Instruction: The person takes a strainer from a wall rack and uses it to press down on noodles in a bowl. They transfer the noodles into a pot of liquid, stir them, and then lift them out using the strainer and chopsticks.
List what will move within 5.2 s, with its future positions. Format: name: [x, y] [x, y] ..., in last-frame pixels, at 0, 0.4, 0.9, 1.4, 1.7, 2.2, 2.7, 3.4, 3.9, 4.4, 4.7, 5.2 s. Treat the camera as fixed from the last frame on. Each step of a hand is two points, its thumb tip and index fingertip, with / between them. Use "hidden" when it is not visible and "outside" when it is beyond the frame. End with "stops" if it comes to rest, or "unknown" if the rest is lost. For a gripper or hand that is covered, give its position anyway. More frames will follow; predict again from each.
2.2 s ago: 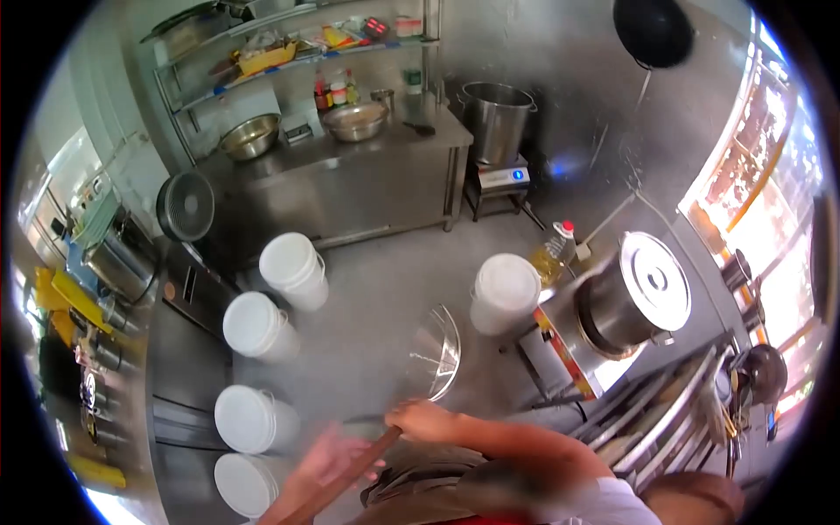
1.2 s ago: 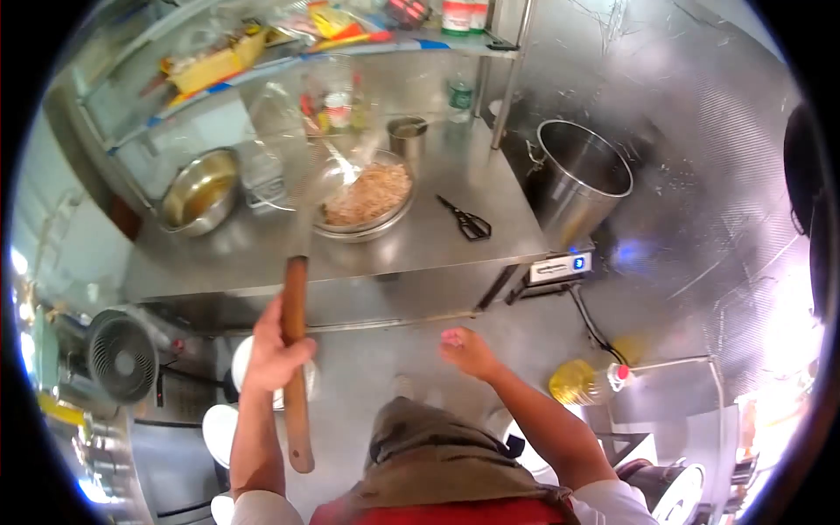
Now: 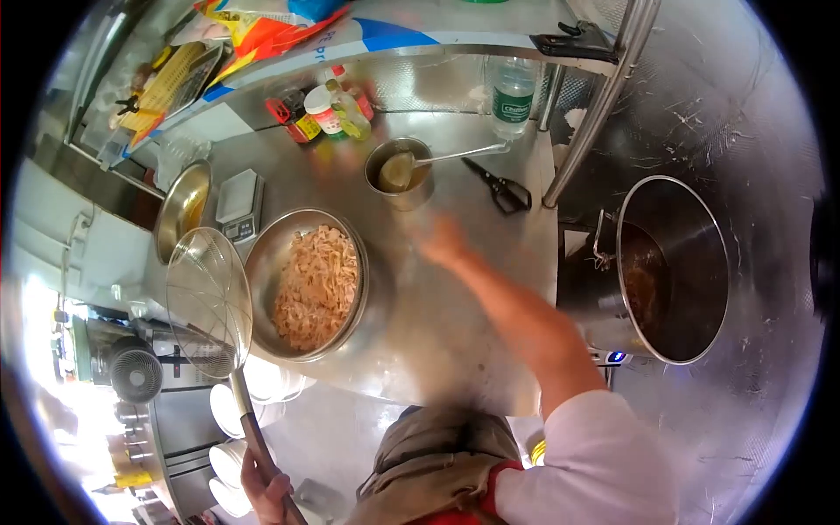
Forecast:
wire skimmer strainer with dark wooden handle: [213, 312] [208, 296] [281, 259] [322, 289] [313, 271] [326, 237] stops
perforated steel colander: [302, 282] [326, 289] [484, 322] [501, 323] [501, 323] [500, 324] [486, 322] [482, 315] [524, 314] stops
large steel mixing bowl: [308, 286] [329, 292] [484, 323] [513, 319] stops
pile of pale flat noodles: [315, 286] [336, 291] [498, 325] [513, 325] [513, 325] [511, 324] [483, 327] [490, 317] [532, 316] [534, 316] [532, 316] [535, 305]
left hand: [277, 473]/[258, 446] [271, 434]/[251, 401] [306, 426]/[291, 390] [391, 418]/[369, 396] [394, 393]/[365, 372] [401, 358]/[371, 344] [397, 343]/[395, 348] [408, 348]/[413, 336] [452, 349]/[452, 339] [454, 347]/[453, 340] [453, 346]/[453, 337] [455, 340]/[457, 328]
right hand: [412, 228]/[432, 212] [369, 290]/[383, 277] [560, 318]/[571, 310] [487, 352]/[480, 306] [483, 347]/[475, 304] [516, 347]/[522, 294] [494, 347]/[503, 300] [529, 308]/[534, 272] [517, 335]/[530, 285] [520, 334]/[532, 287] [518, 335]/[530, 288] [494, 356]/[496, 310]

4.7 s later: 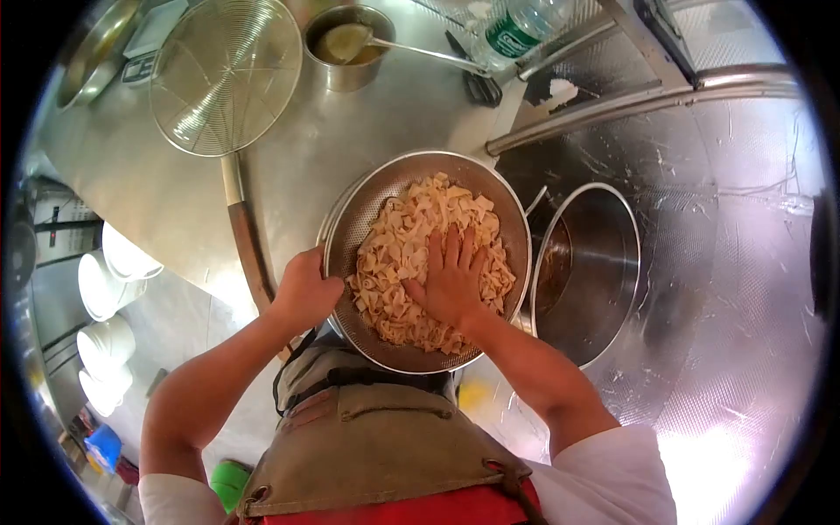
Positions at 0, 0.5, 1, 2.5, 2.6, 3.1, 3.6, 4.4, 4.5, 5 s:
perforated steel colander: [427, 262] [434, 264] [440, 299] [638, 309] [639, 310] [634, 292] [630, 273] [622, 261] [622, 263] [630, 286]
pile of pale flat noodles: [430, 265] [440, 256] [427, 289] [715, 355] [690, 353] [735, 351] [697, 354] [606, 273] [607, 274] [600, 266]
left hand: [333, 278]/[334, 265] [338, 272]/[343, 256] [325, 300]/[339, 272] [604, 329]/[605, 313] [605, 330]/[605, 313] [602, 305]/[602, 286] [596, 290]/[590, 266] [579, 301]/[576, 275] [577, 303]/[574, 276] [591, 326]/[589, 304]
right hand: [409, 282]/[440, 234] [376, 300]/[395, 248] [430, 310]/[453, 271] [752, 338]/[761, 322] [731, 331]/[742, 315] unknown

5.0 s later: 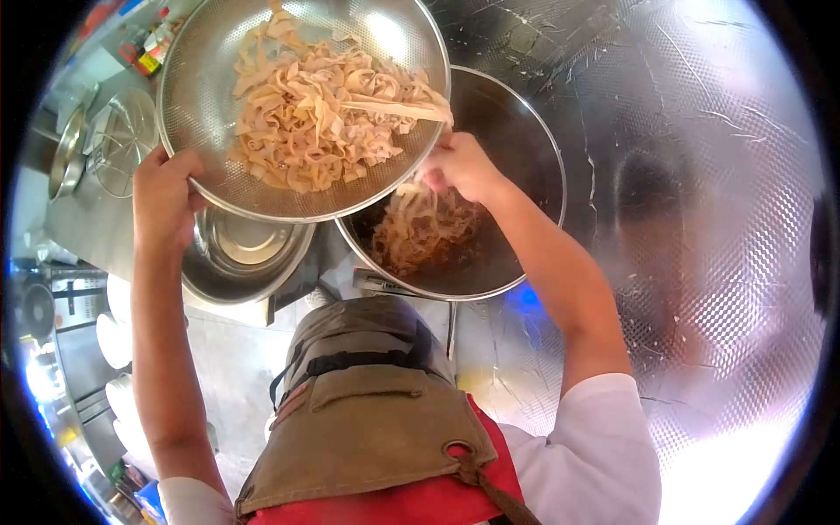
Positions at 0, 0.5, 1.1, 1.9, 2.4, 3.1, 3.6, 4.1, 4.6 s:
perforated steel colander: [304, 98] [327, 90] [375, 105] [354, 94] [347, 70] [487, 67] [501, 60] [219, 166] [229, 202]
pile of pale flat noodles: [328, 115] [340, 114] [453, 98] [411, 156] [385, 141] [427, 195] [400, 233] stops
left hand: [196, 159]/[202, 142] [227, 143]/[233, 125] [290, 114]/[294, 100] [247, 90]/[252, 68] [234, 68]/[239, 38] [368, 25]/outside [358, 17]/outside [148, 271]/[149, 261] [172, 272]/[176, 272]
right hand: [427, 159]/[419, 163] [426, 123]/[437, 92] [508, 52]/[503, 42] [481, 218]/[484, 223] [442, 175]/[441, 153] [415, 142]/[416, 124] [454, 201]/[453, 200] [442, 226]/[438, 230] [379, 324]/[380, 329]

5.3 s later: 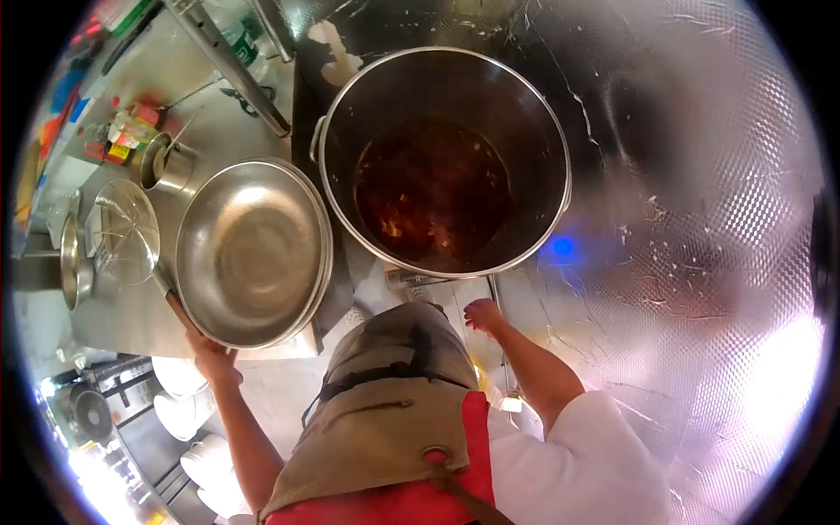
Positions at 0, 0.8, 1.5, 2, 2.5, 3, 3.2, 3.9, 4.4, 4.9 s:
wire skimmer strainer with dark wooden handle: [127, 236] [131, 226] hidden [84, 306] [411, 220] [399, 179] [410, 152] [413, 165] [416, 181] [402, 189]
left hand: [213, 330]/[207, 334] [198, 367]/[196, 369] [290, 411]/[284, 410] [413, 406]/[402, 386] [373, 394]/[369, 387] [389, 431]/[393, 434] [403, 425]/[407, 432] [370, 418]/[375, 420] [354, 378]/[357, 380] [365, 411]/[369, 413]
right hand: [464, 312]/[464, 316] [430, 349]/[432, 344] [248, 436]/[221, 392] [448, 428]/[420, 382] [556, 319]/[558, 318] [514, 202]/[528, 200] [530, 186]/[542, 174] [522, 198]/[535, 197] [551, 227]/[559, 227] [496, 209]/[508, 204]

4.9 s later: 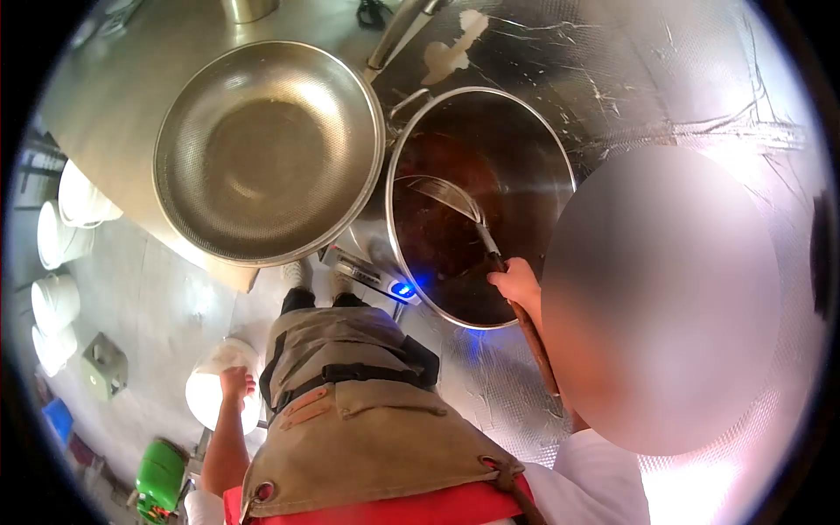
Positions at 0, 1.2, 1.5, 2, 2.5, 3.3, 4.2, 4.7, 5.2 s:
wire skimmer strainer with dark wooden handle: [444, 207] [424, 207] [447, 226] [462, 161] [482, 208] [483, 244] [454, 204] [480, 239] [469, 262]
pile of pale flat noodles: hidden hidden hidden [456, 208] [460, 189] [474, 216] hidden hidden hidden
left hand: [245, 367]/[248, 372] [255, 373]/[256, 373] [253, 355]/[256, 355] [252, 361]/[256, 362] [260, 382]/[261, 382] [254, 351]/[256, 354] [245, 355]/[248, 357] [255, 350]/[257, 352] [251, 368]/[254, 371]
right hand: [493, 277]/[503, 279] [499, 265]/[499, 246] [544, 285]/[543, 270] [541, 236]/[547, 230] [498, 273]/[497, 278] [537, 322]/[520, 325] [533, 271]/[536, 253] [583, 287]/[584, 267] [517, 308]/[520, 297]

